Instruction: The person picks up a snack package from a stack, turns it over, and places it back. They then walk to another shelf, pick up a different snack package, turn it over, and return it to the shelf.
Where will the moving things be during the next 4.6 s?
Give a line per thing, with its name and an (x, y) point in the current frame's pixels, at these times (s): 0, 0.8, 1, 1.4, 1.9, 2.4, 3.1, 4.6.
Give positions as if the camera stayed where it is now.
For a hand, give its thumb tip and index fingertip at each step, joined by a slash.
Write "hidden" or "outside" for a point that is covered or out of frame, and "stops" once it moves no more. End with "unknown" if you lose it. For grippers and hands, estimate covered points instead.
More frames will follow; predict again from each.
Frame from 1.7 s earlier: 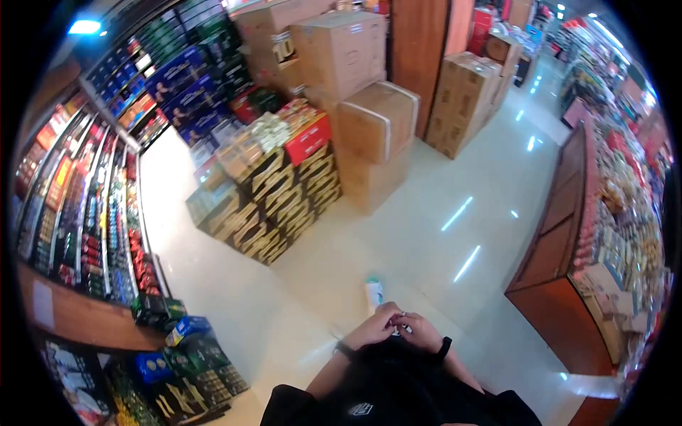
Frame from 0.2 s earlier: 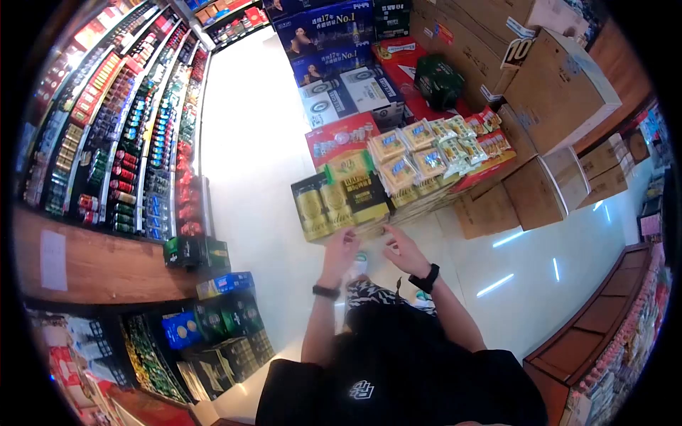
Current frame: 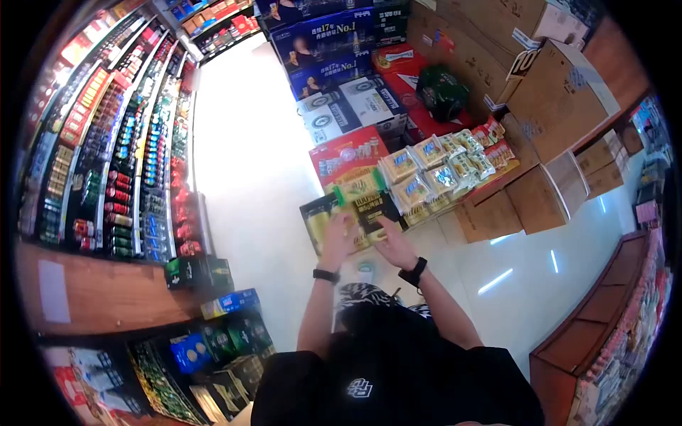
green and yellow cracker pack: (359, 185) (361, 226) (371, 250) (420, 301) (465, 370) (457, 417) outside outside
left hand: (356, 224)/(350, 211) (349, 240)/(348, 221) (357, 262)/(359, 243) (406, 302)/(418, 282) (456, 369)/(473, 354) (457, 412)/(472, 409) outside outside
right hand: (375, 241)/(378, 215) (369, 238)/(386, 220) (380, 252)/(398, 233) (422, 314)/(445, 294) (463, 383)/(480, 376) outside outside outside

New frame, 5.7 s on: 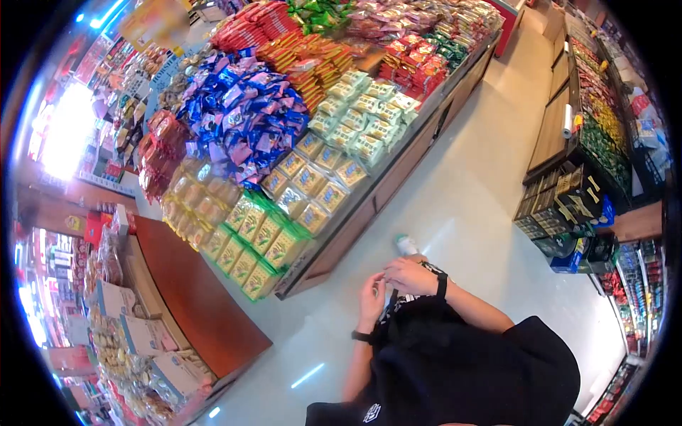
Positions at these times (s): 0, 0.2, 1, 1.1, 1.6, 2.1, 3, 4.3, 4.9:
left hand: (384, 278)/(382, 271) (391, 274)/(389, 266) (445, 241)/(438, 237) (445, 243)/(438, 239) (455, 274)/(449, 271) (492, 332)/(484, 330) (507, 390)/(500, 393) outside outside
right hand: (390, 282)/(389, 277) (396, 276)/(393, 273) (448, 241)/(442, 244) (448, 243)/(442, 246) (459, 273)/(453, 277) (503, 330)/(496, 334) (498, 389)/(499, 390) outside (533, 425)/outside

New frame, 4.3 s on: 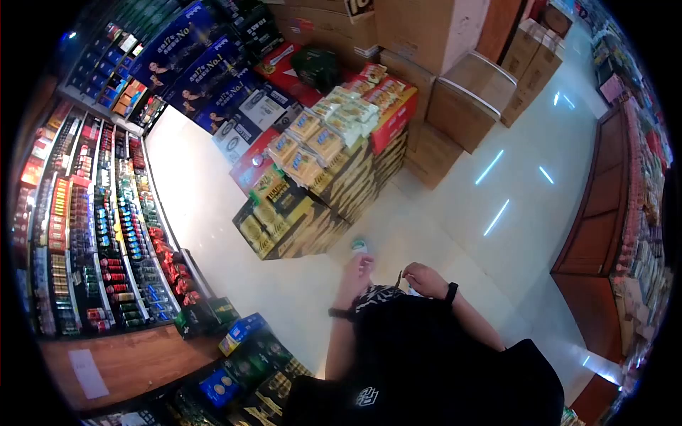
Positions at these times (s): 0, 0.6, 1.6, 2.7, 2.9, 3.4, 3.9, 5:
green and yellow cracker pack: (266, 186) (266, 186) (327, 231) (479, 368) (473, 382) (475, 418) outside outside
left hand: (369, 262)/(371, 256) (268, 197)/(253, 186) (318, 245)/(313, 226) (480, 367)/(491, 357) (474, 378)/(485, 371) (480, 413)/(487, 411) outside outside
right hand: (408, 274)/(405, 274) (309, 228)/(307, 217) (328, 233)/(339, 205) (475, 379)/(487, 381) (469, 393)/(478, 397) outside outside outside

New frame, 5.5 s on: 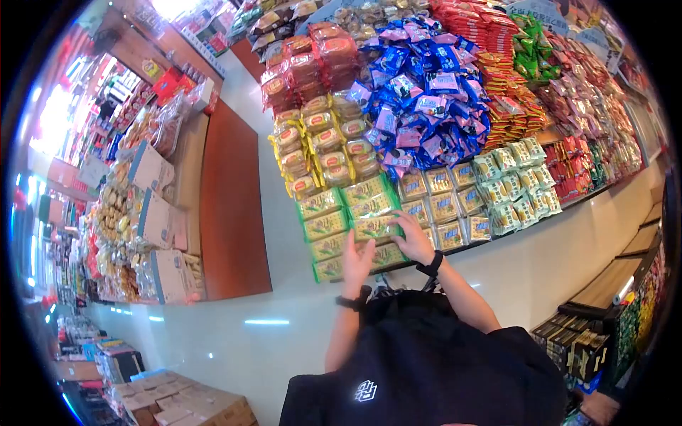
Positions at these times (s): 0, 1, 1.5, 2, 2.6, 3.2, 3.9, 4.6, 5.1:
left hand: (374, 239)/(355, 227) (377, 251)/(358, 231) (385, 252)/(357, 227) (382, 249)/(345, 238) (409, 279)/(397, 268) (405, 318)/(392, 312) (442, 385)/(430, 378) (443, 389)/(427, 381) (445, 380)/(428, 369)
right hand: (394, 235)/(391, 222) (394, 238)/(391, 223) (393, 245)/(384, 225) (405, 247)/(401, 224) (413, 294)/(400, 285) (412, 324)/(407, 317) (438, 380)/(436, 376) (436, 383)/(430, 382) (441, 372)/(431, 370)

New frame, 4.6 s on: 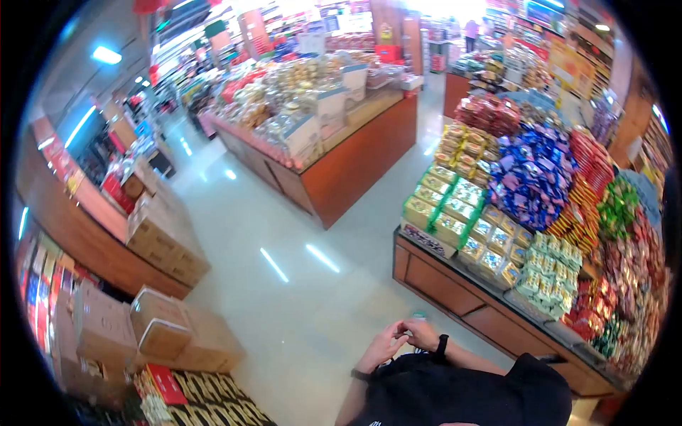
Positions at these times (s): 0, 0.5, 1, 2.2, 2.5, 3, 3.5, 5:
left hand: (407, 335)/(402, 319) (416, 328)/(413, 310) (404, 344)/(398, 329) (367, 373)/(357, 360) (354, 383)/(343, 372) (303, 403)/(297, 397) (259, 421)/(249, 416) outside
right hand: (401, 334)/(400, 328) (412, 330)/(409, 321) (402, 346)/(400, 340) (368, 378)/(366, 374) (355, 391)/(345, 389) (314, 409)/(308, 408) (268, 425)/(264, 425) outside

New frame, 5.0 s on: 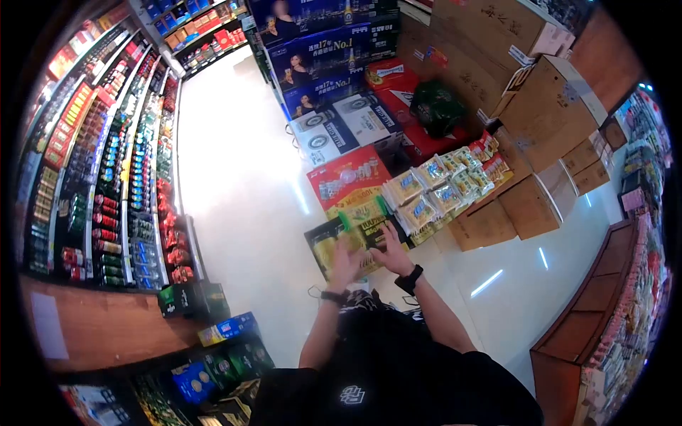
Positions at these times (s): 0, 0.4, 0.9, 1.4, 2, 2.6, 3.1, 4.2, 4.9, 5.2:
green and yellow cracker pack: (363, 213) (366, 213) (367, 215) (357, 252) (446, 335) (501, 411) outside outside outside outside
left hand: (361, 247)/(346, 230) (359, 229)/(345, 217) (369, 235)/(353, 218) (352, 273)/(343, 251) (433, 336)/(439, 321) (505, 401)/(506, 394) (498, 422)/(497, 421) outside outside outside
right hand: (372, 248)/(382, 221) (369, 234)/(381, 210) (368, 247)/(374, 222) (372, 260)/(381, 235) (446, 346)/(464, 329) (494, 420)/(503, 416) outside outside outside outside

